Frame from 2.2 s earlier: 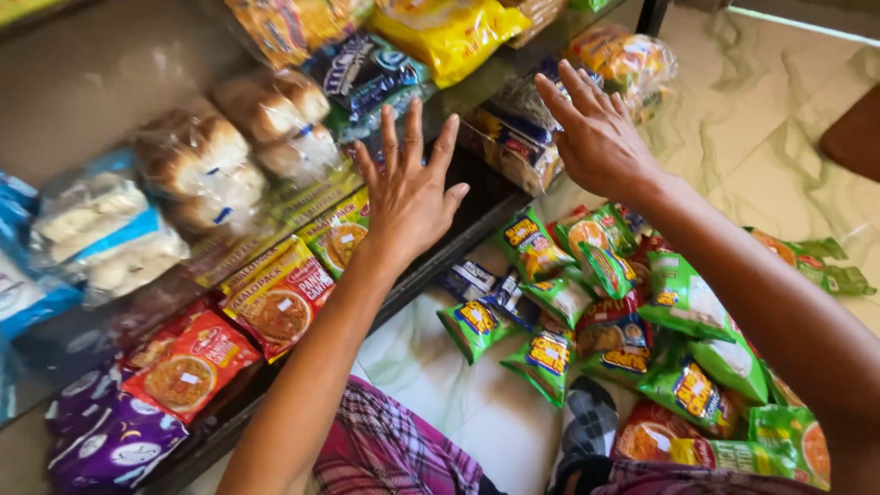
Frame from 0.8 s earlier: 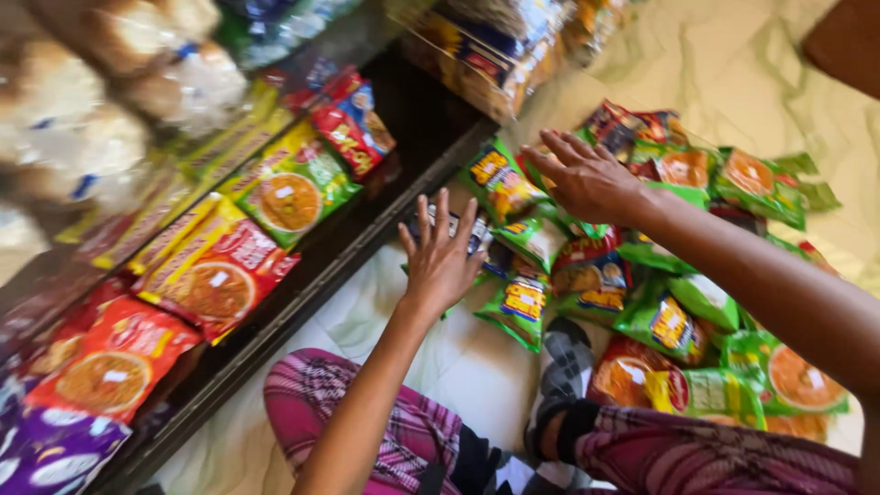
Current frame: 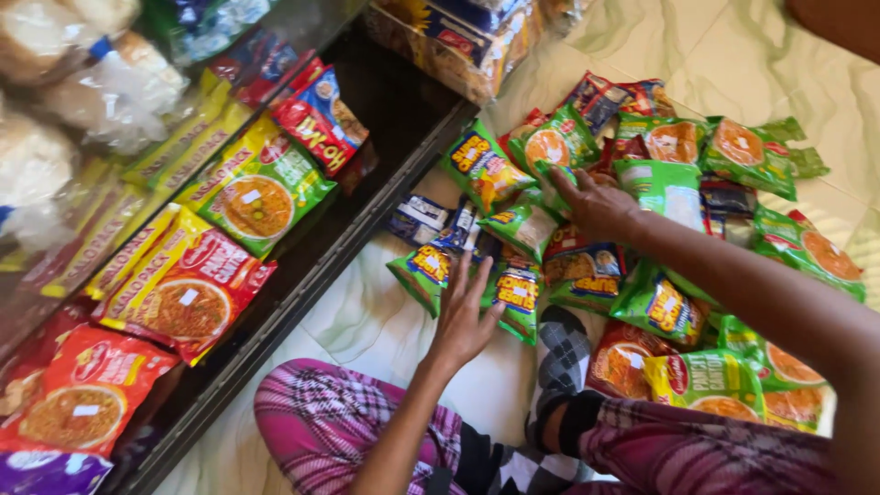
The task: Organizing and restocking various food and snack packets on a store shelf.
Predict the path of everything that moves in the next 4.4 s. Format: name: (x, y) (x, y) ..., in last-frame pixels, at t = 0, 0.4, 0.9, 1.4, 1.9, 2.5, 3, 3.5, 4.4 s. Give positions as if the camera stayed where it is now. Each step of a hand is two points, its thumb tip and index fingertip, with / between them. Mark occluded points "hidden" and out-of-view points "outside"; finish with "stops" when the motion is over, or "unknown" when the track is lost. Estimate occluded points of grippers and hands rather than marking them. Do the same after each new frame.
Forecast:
green Super Crunch snack bag: (561, 193) (549, 188) (488, 243) (504, 247) (512, 236) stops
red Ho-Mi noodle packet: (580, 256) (580, 256) (580, 256) (580, 256) (580, 256) (549, 230) (502, 210) (520, 214) (492, 217)
left hand: (502, 306)/(486, 258) (489, 288)/(466, 249) (491, 288)/(465, 256) (489, 295)/(470, 269) (493, 270)/(472, 257) (557, 266)/(521, 208) (496, 230)/(504, 208) (465, 217)/(474, 200) (460, 214)/(477, 212)
right hand: (564, 219)/(554, 166) (565, 187)/(528, 148) (517, 229)/(484, 201) (514, 200)/(529, 202) (595, 239)/(593, 216) (566, 199)/(553, 187) (528, 201)/(542, 149) (567, 186)/(566, 184) (544, 172)/(540, 129)

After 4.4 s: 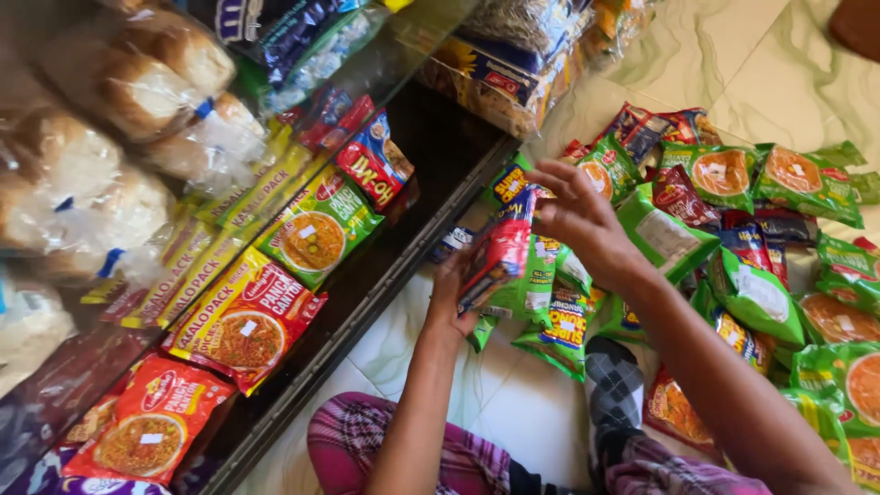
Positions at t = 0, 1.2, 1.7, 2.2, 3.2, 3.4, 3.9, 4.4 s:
red Ho-Mi noodle packet: (498, 250) (527, 186) (491, 185) (498, 222) (506, 300) (486, 289) (454, 242) (435, 214)
right hand: (544, 209)/(539, 168) (565, 154)/(554, 145) (526, 154)/(514, 148) (524, 171)/(515, 165) (513, 216)/(496, 234) (500, 230)/(477, 221) (481, 236)/(465, 212) (458, 212)/(454, 191)

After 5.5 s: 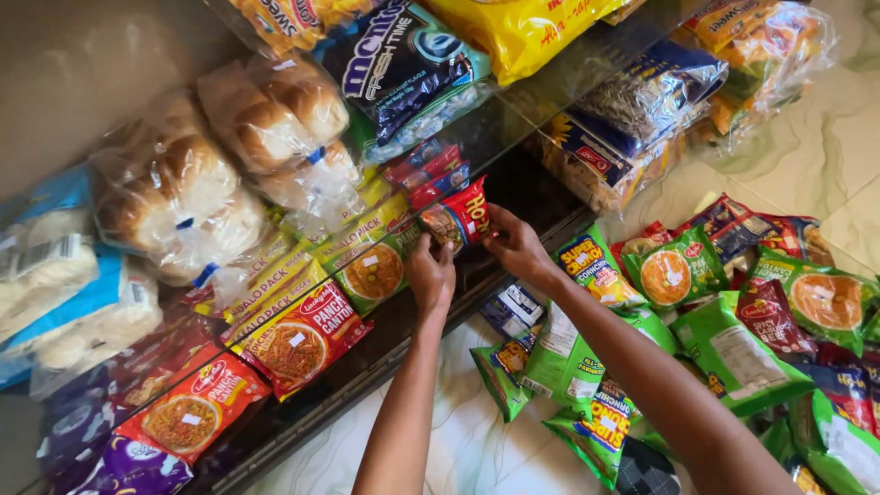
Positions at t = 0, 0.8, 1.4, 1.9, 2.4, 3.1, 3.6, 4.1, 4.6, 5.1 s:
red Ho-Mi noodle packet: (457, 217) (453, 210) (474, 226) stops
red and blue Ho-Mi noodle packet: (726, 230) (726, 230) (726, 230) (726, 230) (726, 230) (726, 230) (697, 236) (745, 246) (761, 240) (646, 310)
left hand: (451, 243)/(435, 234) (453, 239)/(421, 218) (511, 268)/(466, 233) (566, 300)/(549, 265) (554, 310)/(544, 280) (611, 345)/(615, 320) (602, 354)/(607, 332) (579, 387)/(579, 364) (584, 406)/(583, 385) (574, 350)/(569, 340)
right hand: (485, 242)/(483, 204) (484, 238)/(488, 196) (555, 247)/(565, 203) (684, 263)/(689, 231) (707, 239)/(705, 220) (672, 255)/(672, 252) (636, 261)/(648, 265) (699, 275)/(710, 272) (758, 288)/(765, 279) (598, 406)/(599, 398)

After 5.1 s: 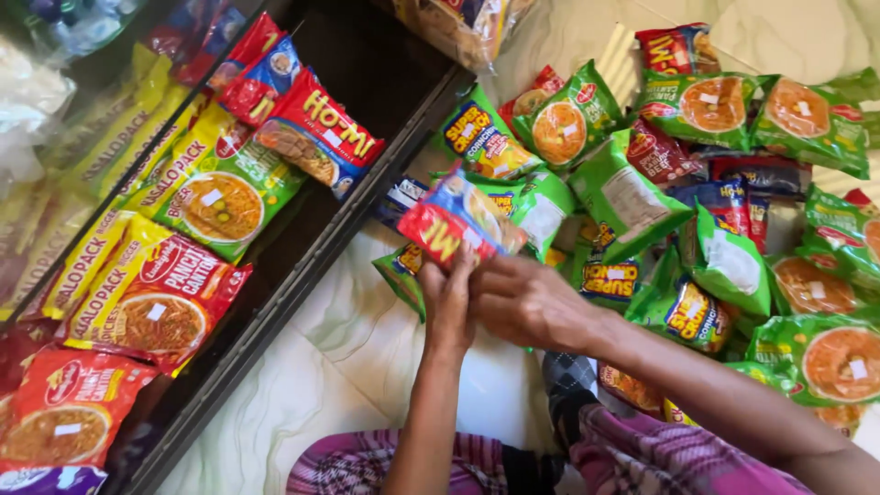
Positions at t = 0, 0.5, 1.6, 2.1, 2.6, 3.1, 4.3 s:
red and blue Ho-Mi noodle packet: (461, 224) (440, 316) (440, 287) (416, 255) (392, 276) (396, 271) (383, 283)
left hand: (466, 247)/(463, 234) (461, 278)/(461, 260) (411, 258)/(433, 246) (455, 280)/(450, 261) (470, 297)/(453, 262) (461, 291)/(453, 264) (456, 292)/(449, 263)
right hand: (491, 307)/(488, 302) (470, 253)/(470, 222) (489, 203)/(473, 225) (479, 240)/(470, 227) (484, 234)/(468, 231) (491, 226)/(482, 239) (476, 283)/(465, 235)

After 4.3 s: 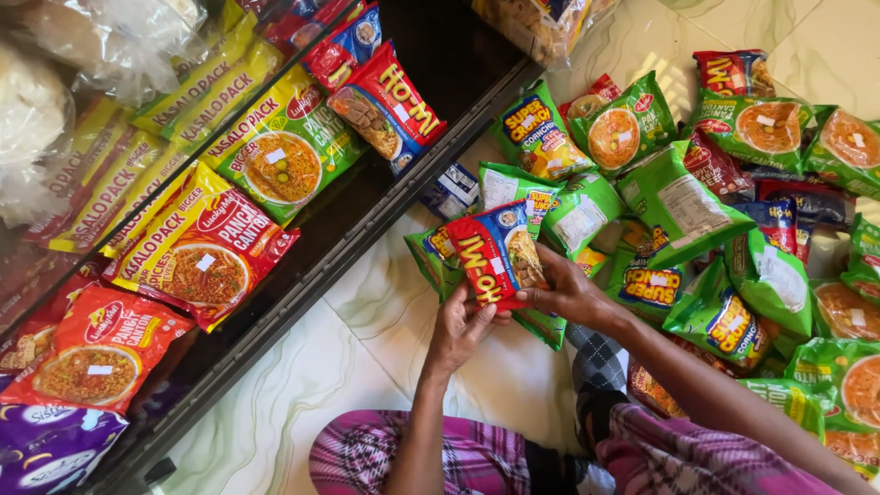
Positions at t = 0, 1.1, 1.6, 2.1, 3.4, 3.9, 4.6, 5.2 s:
red and blue Ho-Mi noodle packet: (496, 257) (493, 269) (494, 269) (483, 265) (382, 129) (383, 121) (374, 107) (370, 110)
left hand: (493, 303)/(488, 274) (492, 309)/(478, 271) (482, 315)/(478, 272) (483, 297)/(473, 269) (383, 165)/(359, 143) (391, 156)/(349, 130) (386, 149)/(338, 120) (395, 156)/(325, 124)
right hand: (517, 296)/(509, 249) (517, 303)/(506, 261) (529, 300)/(507, 263) (514, 287)/(498, 269) (416, 143)/(413, 120) (413, 145)/(413, 106) (397, 129)/(386, 79) (403, 133)/(395, 66)

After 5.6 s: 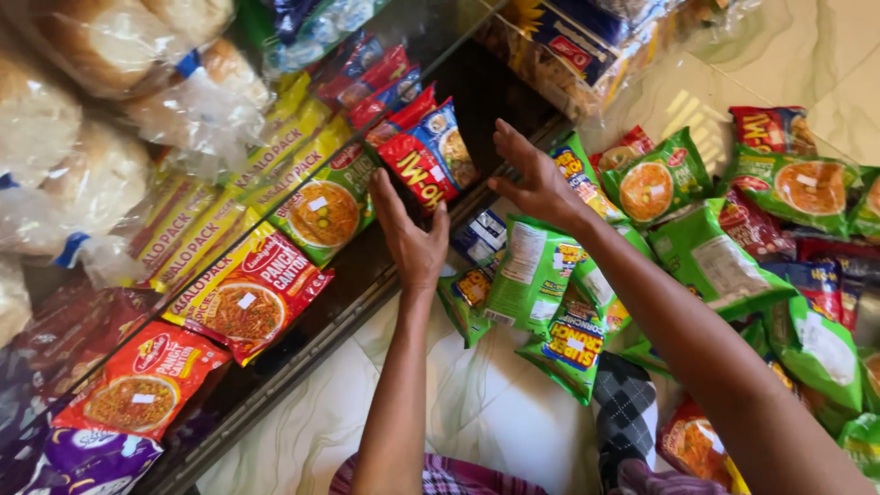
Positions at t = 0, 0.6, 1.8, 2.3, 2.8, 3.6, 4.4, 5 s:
green Super Crunch snack bag: (533, 275) (533, 275) (545, 306) (548, 327) (529, 367) stops
blue noodle packet: (480, 238) (480, 238) (480, 238) (480, 238) (480, 238) (472, 239) (446, 329) (454, 342)
dark blue noodle packet: hidden hidden (527, 244) (527, 244) (526, 247) (518, 301) stops
left hand: (441, 203)/(378, 171) (454, 248)/(398, 215) (513, 354)/(493, 312) (512, 357)/(500, 319) (514, 359)/(501, 331) (482, 335)/(465, 310) (452, 354)/(451, 315) (461, 347)/(459, 325)
right hand: (490, 187)/(499, 120) (535, 204)/(547, 147) (545, 275)/(547, 268) (551, 280)/(552, 284) (550, 238)/(545, 226) (483, 265)/(492, 211) (473, 352)/(461, 323) (484, 339)/(482, 298)

